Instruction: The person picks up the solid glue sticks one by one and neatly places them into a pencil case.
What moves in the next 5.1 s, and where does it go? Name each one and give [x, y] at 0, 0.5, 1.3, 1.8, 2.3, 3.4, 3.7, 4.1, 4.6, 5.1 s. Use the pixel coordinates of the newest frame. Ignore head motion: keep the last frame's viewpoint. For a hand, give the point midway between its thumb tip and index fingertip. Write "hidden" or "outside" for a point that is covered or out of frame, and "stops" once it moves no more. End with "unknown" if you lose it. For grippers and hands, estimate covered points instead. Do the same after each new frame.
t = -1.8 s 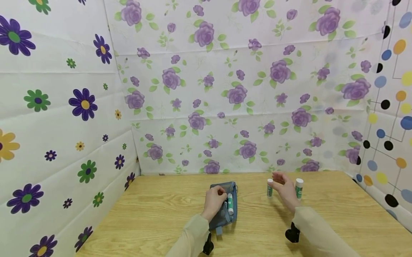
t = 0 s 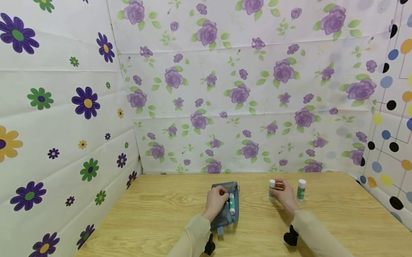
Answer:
slim white and green glue stick: [272, 188] [270, 189] [267, 187] [265, 185] [264, 185] [250, 193] [248, 194] [243, 197] [239, 198] [238, 200]
right hand: [267, 183] [266, 183] [263, 181] [261, 180] [260, 180] [247, 185] [245, 186] [240, 190] [236, 191] [235, 193]

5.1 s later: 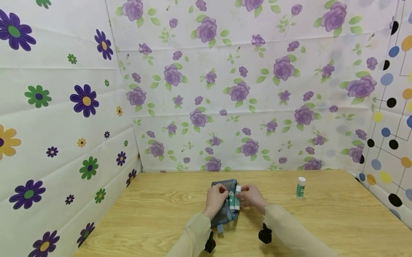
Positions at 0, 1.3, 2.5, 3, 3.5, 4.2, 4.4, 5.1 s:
right hand: [234, 191] [232, 197] [239, 191] [249, 183] [257, 177] [270, 169] [275, 167] [297, 161]

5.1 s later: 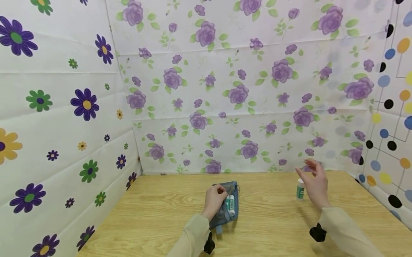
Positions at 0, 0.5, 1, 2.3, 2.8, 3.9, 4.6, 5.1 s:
thick white and green glue stick: [300, 189] [300, 189] [300, 189] [300, 189] [300, 189] [297, 184] [288, 183] [283, 181]
right hand: [297, 163] [302, 167] [302, 174] [298, 181] [296, 183] [292, 178] [284, 176] [279, 174]

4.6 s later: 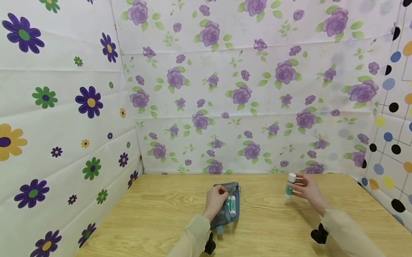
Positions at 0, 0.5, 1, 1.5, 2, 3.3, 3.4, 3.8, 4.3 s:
thick white and green glue stick: [290, 184] [285, 183] [277, 183] [267, 186] [258, 189] [241, 199] [240, 200] [239, 202] [238, 204]
right hand: [286, 178] [281, 175] [274, 175] [265, 177] [254, 181] [236, 193] [235, 194] [235, 196] [233, 199]

